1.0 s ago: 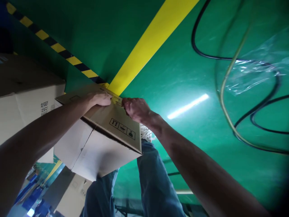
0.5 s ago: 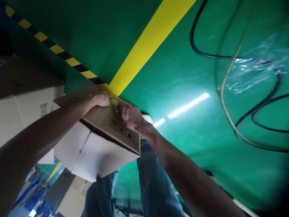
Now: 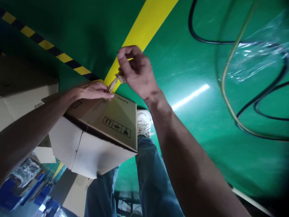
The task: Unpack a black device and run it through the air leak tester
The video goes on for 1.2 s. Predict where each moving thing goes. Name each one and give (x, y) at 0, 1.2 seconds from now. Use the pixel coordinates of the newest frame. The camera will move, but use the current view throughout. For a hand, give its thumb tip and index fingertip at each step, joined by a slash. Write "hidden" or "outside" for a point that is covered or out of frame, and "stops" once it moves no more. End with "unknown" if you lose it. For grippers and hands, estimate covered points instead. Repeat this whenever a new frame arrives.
strip of brown packing tape: (118, 78) (104, 76)
left hand: (112, 95)/(109, 98) (106, 94)/(103, 102)
right hand: (115, 56)/(114, 55) (108, 99)/(105, 93)

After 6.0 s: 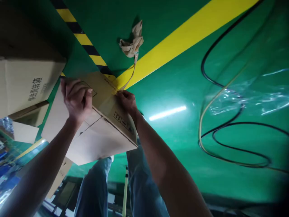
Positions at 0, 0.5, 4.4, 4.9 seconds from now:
brown cardboard box of devices: (93, 121) (85, 123) (72, 139) (77, 128)
left hand: (90, 90)/(92, 94) (88, 88)/(91, 94) (74, 167)/(71, 158) (71, 146)/(71, 141)
right hand: (118, 90)/(117, 94) (147, 91)/(145, 95) unknown

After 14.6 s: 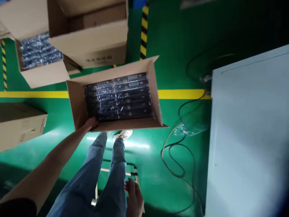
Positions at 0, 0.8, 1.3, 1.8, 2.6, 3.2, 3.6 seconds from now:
black device in clear plastic bag: (121, 115) (121, 114) (127, 131) (157, 165) hidden hidden hidden
right hand: (130, 179)/(125, 180) (119, 150)/(113, 154) (108, 137)/(113, 128) unknown

